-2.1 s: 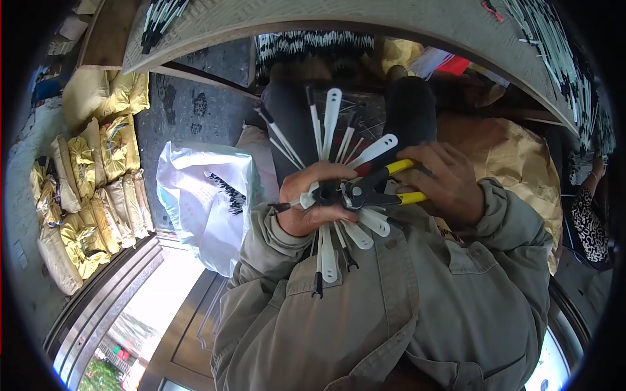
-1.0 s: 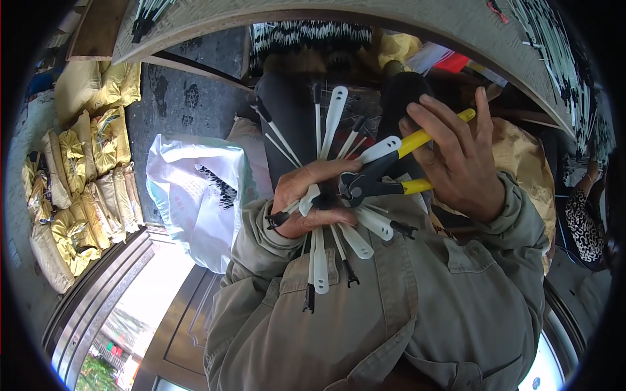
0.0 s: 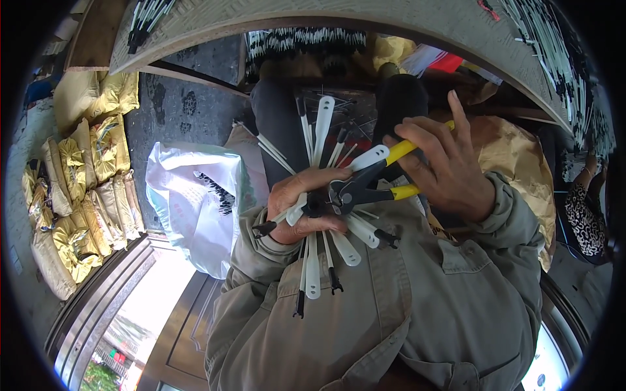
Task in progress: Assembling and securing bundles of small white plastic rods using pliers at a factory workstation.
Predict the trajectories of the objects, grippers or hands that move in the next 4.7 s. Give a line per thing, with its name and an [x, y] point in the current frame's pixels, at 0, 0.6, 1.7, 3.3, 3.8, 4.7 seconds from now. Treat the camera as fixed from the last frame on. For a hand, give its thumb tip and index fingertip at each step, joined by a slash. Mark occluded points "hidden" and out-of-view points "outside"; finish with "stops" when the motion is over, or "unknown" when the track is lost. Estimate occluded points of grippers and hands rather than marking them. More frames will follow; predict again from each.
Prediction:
yellow-handled pliers: [372, 184] [362, 181] [403, 188] [485, 15] stops
left hand: [344, 248]/[339, 174] [348, 224]/[333, 168] [350, 245]/[351, 181] unknown
right hand: [404, 159]/[405, 148] [384, 175]/[386, 161] [427, 212]/[426, 183] [518, 18]/[520, 22] [489, 70]/[492, 73] [538, 13]/[541, 16]

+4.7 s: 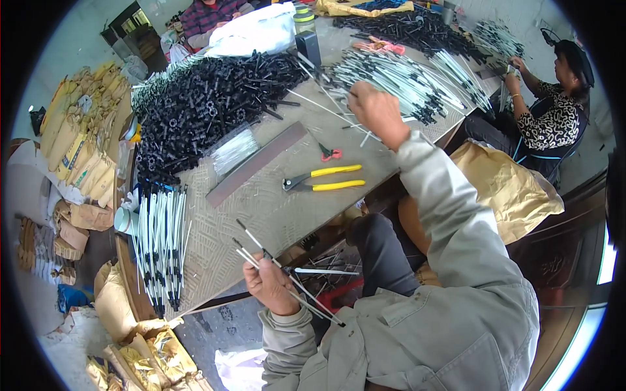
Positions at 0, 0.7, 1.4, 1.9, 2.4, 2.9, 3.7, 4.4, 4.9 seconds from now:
bundle of white rods with black joints: [282, 277] [299, 243] [305, 270] [311, 255] [305, 259] [335, 268] [325, 239] [313, 275] [327, 281]
left hand: [261, 260]/[262, 258] [285, 229]/[282, 217] [301, 257]/[307, 240] [297, 242]/[301, 232] [281, 252]/[292, 242] [329, 254]/[346, 249] [308, 221]/[319, 206] [296, 270]/[306, 253] [323, 268]/[339, 262]
right hand: [355, 97]/[359, 94] [342, 250]/[341, 245] [409, 162]/[405, 156] [350, 243]/[349, 231] [375, 93]/[376, 87] [403, 101]/[409, 90] [404, 249]/[399, 247] [365, 92]/[365, 89] [400, 43]/[400, 40]

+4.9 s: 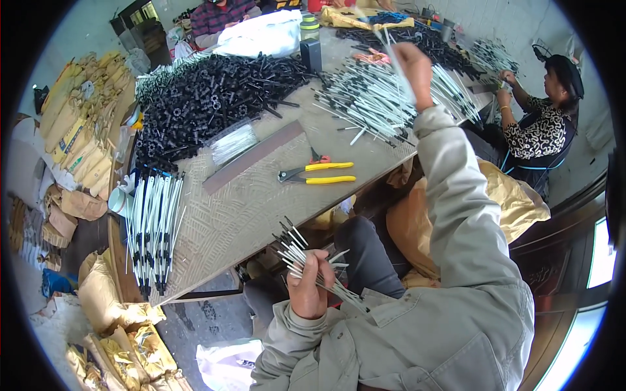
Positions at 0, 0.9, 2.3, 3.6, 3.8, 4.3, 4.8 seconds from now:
bundle of white rods with black joints: [313, 268] [328, 236] [272, 279] [294, 274] [312, 269] [313, 254] [308, 257]
left hand: [310, 254]/[326, 250] [322, 216]/[331, 208] [252, 264]/[257, 251] [310, 270]/[318, 262] [328, 266]/[335, 258] [315, 241]/[318, 231] [294, 238]/[300, 230]
right hand: [391, 51]/[391, 49] [372, 231]/[370, 237] [367, 260]/[371, 257] [366, 78]/[369, 79] [368, 53]/[370, 50] [433, 176]/[434, 173] [336, 260]/[336, 262]

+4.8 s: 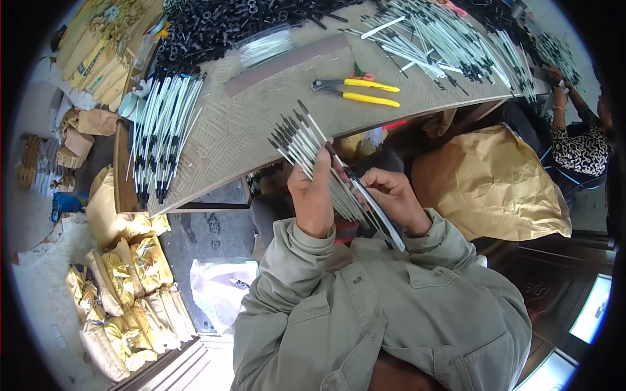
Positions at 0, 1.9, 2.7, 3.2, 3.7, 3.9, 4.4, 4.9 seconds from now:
bundle of white rods with black joints: [331, 178] [281, 264] [295, 206] [286, 217] [294, 216] [292, 220] [287, 225] [283, 172]
left hand: [321, 152]/[329, 144] [302, 292]/[335, 262] [312, 232]/[329, 223] [303, 248]/[322, 242] [307, 252]/[332, 248] [307, 253]/[328, 247] [304, 255]/[323, 247] [302, 195]/[308, 183]
right hand: [361, 189]/[361, 192] [340, 232]/[312, 222] [330, 145]/[306, 133] [308, 170]/[299, 166] [294, 168]/[283, 169] [301, 174]/[290, 169] [295, 175]/[284, 169] [301, 101]/[279, 87]

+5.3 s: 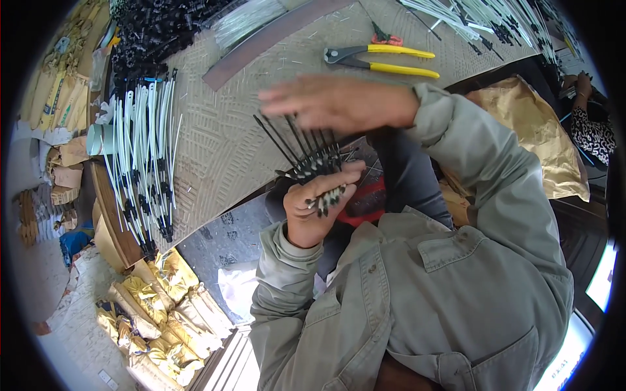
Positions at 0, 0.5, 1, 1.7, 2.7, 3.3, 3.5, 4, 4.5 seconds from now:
bundle of white rods with black joints: [316, 171] [303, 152] [302, 153] [309, 154] [303, 153] [298, 154] [296, 155] [300, 161] [299, 162]
left hand: [351, 190]/[355, 174] [324, 176]/[332, 147] [316, 167]/[330, 139] [326, 166]/[323, 141] [311, 171]/[302, 158] [304, 177]/[298, 155] [305, 180]/[301, 160] [308, 181]/[304, 172] [292, 191]/[294, 160]
right hand: [304, 134]/[270, 116] [248, 16]/[247, 13] [248, 18]/[244, 17] [358, 146]/[346, 135] [352, 153]/[330, 142] [356, 156]/[336, 140] [351, 158]/[332, 144] [356, 163]/[345, 151] [364, 160]/[351, 148]

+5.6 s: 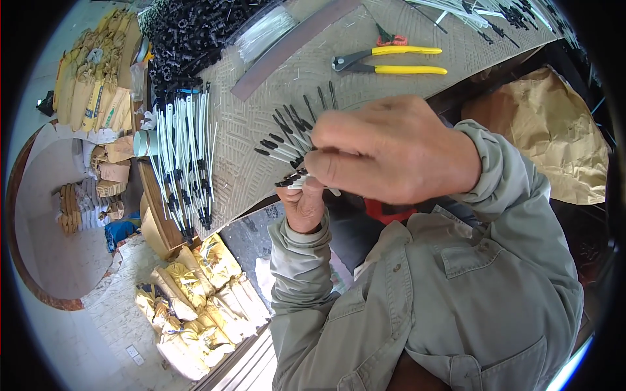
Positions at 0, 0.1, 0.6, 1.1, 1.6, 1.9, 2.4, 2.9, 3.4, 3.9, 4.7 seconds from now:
bundle of white rods with black joints: [298, 160] [301, 162] [300, 162] [298, 161] [295, 159] [292, 156] [299, 162] [294, 179] [327, 165] [322, 153] [316, 155]
thin metal wire: hidden hidden hidden hidden hidden hidden hidden hidden [352, 172] [341, 154] [313, 154]
left hand: [316, 178]/[319, 160] [315, 186]/[320, 161] [310, 187]/[317, 154] [312, 184]/[321, 156] [317, 193]/[321, 162] [330, 173]/[323, 165] [333, 204]/[329, 164] [334, 176]/[322, 159] [356, 181]/[358, 162] [351, 172]/[352, 151] [344, 165]/[344, 146]
right hand: [342, 171]/[325, 161] [347, 166]/[331, 154] [348, 167]/[330, 158] [343, 169]/[323, 157] [340, 178]/[312, 163] [334, 181]/[303, 166] [342, 175]/[307, 160] [314, 177]/[280, 172] [301, 126]/[280, 121] [264, 25]/[263, 23] [365, 100]/[327, 99]

